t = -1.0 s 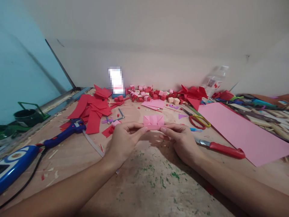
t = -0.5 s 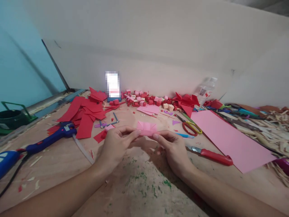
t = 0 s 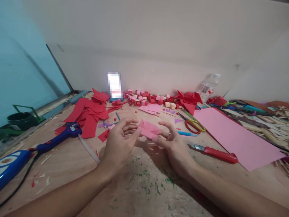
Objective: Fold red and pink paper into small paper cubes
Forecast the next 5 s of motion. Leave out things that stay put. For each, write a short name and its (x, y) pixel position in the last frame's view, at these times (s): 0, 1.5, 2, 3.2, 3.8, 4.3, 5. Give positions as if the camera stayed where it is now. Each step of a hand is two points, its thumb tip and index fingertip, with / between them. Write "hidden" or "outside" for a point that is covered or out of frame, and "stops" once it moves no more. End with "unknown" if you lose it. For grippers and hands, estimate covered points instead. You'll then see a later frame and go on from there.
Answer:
small folded pink paper: (149, 130) (152, 142) (152, 144) (159, 141) (159, 140) (159, 142) (160, 143)
left hand: (144, 129)/(140, 124) (150, 139)/(154, 144) (150, 139)/(153, 144) (156, 146)/(153, 160) (156, 147)/(153, 159) (157, 148)/(152, 160) (155, 149)/(155, 157)
right hand: (151, 139)/(155, 129) (152, 142)/(150, 143) (151, 143)/(150, 144) (159, 131)/(159, 131) (160, 129)/(160, 131) (158, 131)/(159, 133) (152, 143)/(154, 146)

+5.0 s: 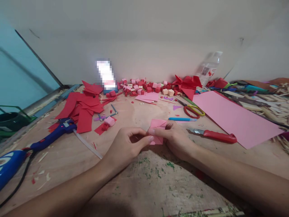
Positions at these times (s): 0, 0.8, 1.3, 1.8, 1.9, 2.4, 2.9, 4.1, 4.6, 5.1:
small folded pink paper: (157, 131) (156, 137) (149, 132) (148, 138) (147, 138) (148, 131) (147, 130) (149, 125) (148, 128) (146, 131)
left hand: (152, 138)/(153, 145) (153, 139)/(147, 148) (148, 129)/(145, 138) (145, 124)/(145, 132) (144, 124)/(144, 132) (150, 136)/(141, 118) (142, 131)/(141, 120) (142, 124)/(143, 125) (145, 125)/(144, 128) (141, 122)/(142, 125)
right hand: (148, 132)/(151, 134) (150, 126)/(151, 129) (149, 127)/(151, 133) (146, 132)/(150, 140) (145, 134)/(151, 141) (148, 127)/(152, 137) (151, 124)/(152, 133) (150, 127)/(150, 129) (150, 127)/(149, 132) (150, 130)/(145, 125)

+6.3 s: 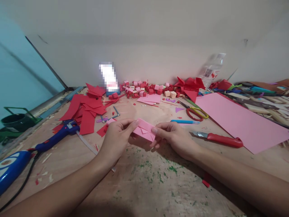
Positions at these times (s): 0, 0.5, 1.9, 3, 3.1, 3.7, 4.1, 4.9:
small folded pink paper: (145, 130) (145, 131) (147, 141) (145, 138) (145, 138) (142, 133) (145, 131) (149, 145)
left hand: (141, 121)/(143, 127) (142, 121)/(144, 129) (149, 132)/(153, 140) (147, 128)/(147, 136) (147, 128)/(147, 135) (141, 123)/(141, 132) (142, 126)/(142, 132) (148, 135)/(148, 142)
right hand: (149, 129)/(149, 138) (146, 134)/(149, 139) (146, 138)/(147, 140) (146, 136)/(150, 144) (147, 135)/(152, 145) (143, 138)/(148, 145) (150, 129)/(151, 136) (149, 135)/(149, 141)

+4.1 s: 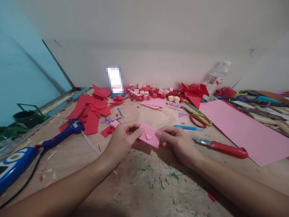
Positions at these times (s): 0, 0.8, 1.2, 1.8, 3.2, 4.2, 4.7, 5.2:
small folded pink paper: (149, 135) (152, 149) (152, 143) (156, 136) (154, 138) stops
left hand: (146, 130)/(146, 136) (152, 139)/(151, 146) (150, 134)/(149, 142) (152, 138)/(154, 132) (151, 135)/(147, 146) (152, 134)/(151, 143) (151, 133)/(151, 132) (151, 134)/(152, 135)
right hand: (154, 134)/(154, 140) (152, 139)/(152, 145) (154, 135)/(155, 143) (160, 125)/(161, 135) (155, 131)/(154, 138) (154, 135)/(155, 140) (156, 137)/(151, 135) (155, 137)/(149, 135)

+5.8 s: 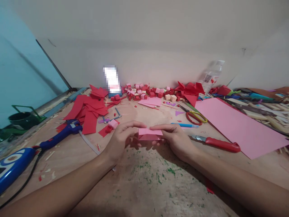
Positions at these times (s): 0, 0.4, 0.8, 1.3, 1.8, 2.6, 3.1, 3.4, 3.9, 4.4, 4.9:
small folded pink paper: (150, 134) (147, 133) (149, 136) (151, 141) (148, 141) (149, 134) (149, 130) (149, 131) (150, 134) stops
left hand: (142, 128)/(147, 129) (148, 131)/(146, 129) (149, 129)/(146, 137) (150, 134)/(148, 143) (149, 134)/(145, 143) (152, 135)/(152, 126) (144, 128)/(148, 131) (145, 129)/(147, 134) (146, 132)/(148, 132) (146, 127)/(148, 132) (150, 133)/(149, 133)
right hand: (154, 133)/(148, 129) (155, 129)/(147, 127) (150, 132)/(150, 139) (149, 136)/(151, 144) (149, 137)/(151, 144) (150, 131)/(146, 136) (151, 133)/(151, 138) (151, 133)/(150, 137) (154, 134)/(149, 133) (154, 133)/(146, 129) (149, 134)/(148, 139)

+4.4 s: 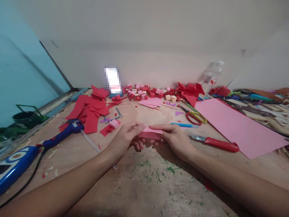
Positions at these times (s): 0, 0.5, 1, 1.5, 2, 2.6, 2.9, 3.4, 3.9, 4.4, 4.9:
small folded pink paper: (150, 133) (150, 134) (150, 138) (149, 139) (150, 133) (149, 130) (151, 130) (151, 132) (149, 129) (143, 128) (145, 128)
left hand: (146, 126)/(148, 131) (150, 132)/(149, 132) (150, 131)/(149, 138) (151, 131)/(145, 139) (150, 136)/(150, 126) (146, 125)/(149, 130) (144, 128)/(144, 127) (147, 132)/(144, 134) (139, 124)/(134, 126) (143, 128)/(144, 125) (145, 128)/(145, 128)
right hand: (154, 133)/(146, 129) (150, 133)/(149, 138) (149, 136)/(149, 143) (148, 137)/(151, 146) (153, 128)/(152, 134) (153, 132)/(152, 133) (154, 128)/(153, 133) (152, 130)/(153, 136) (154, 128)/(155, 133) (155, 126)/(155, 126) (152, 130)/(150, 129)

